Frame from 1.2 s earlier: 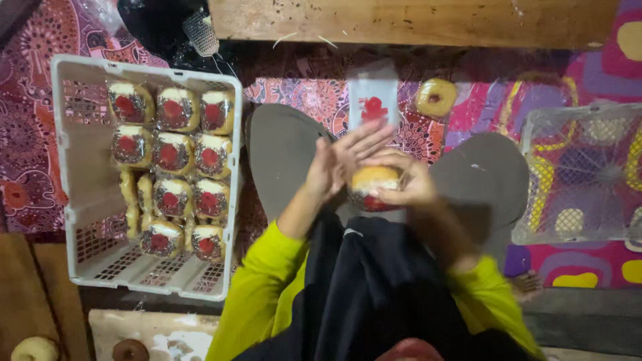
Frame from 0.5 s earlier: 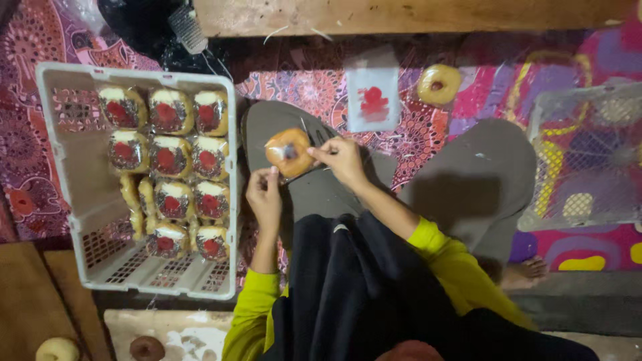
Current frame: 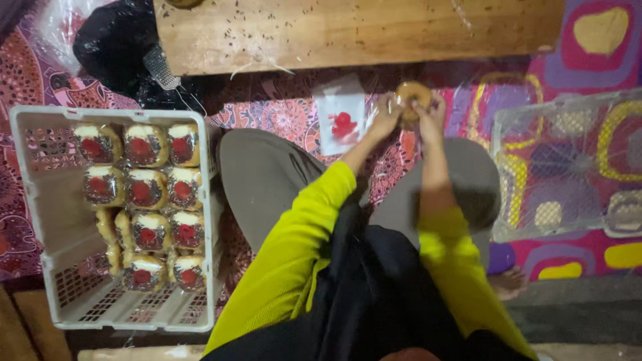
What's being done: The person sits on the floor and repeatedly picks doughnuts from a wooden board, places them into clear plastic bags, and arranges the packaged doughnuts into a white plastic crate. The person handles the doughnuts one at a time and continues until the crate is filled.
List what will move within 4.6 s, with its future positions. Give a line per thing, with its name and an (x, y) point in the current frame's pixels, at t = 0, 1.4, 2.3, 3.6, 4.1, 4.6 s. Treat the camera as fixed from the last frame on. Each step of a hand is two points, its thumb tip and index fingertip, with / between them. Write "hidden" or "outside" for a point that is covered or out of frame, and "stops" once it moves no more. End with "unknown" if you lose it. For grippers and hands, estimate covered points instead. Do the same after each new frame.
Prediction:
bagged doughnut with sprinkles: (413, 97) (133, 239) (111, 232) stops
bagged doughnut with sprinkles: (405, 116) (94, 301) (106, 309) (104, 268) stops
left hand: (404, 95)/(397, 81) (133, 282)/(99, 306) (137, 265)/(104, 280) (165, 149)/(158, 147) (227, 118)/(221, 103) (298, 111)/(294, 101)
right hand: (418, 103)/(431, 91) (127, 242)/(115, 220) (158, 256)/(130, 236) (388, 192)/(385, 186) (456, 100)/(453, 94) (394, 103)/(392, 104)

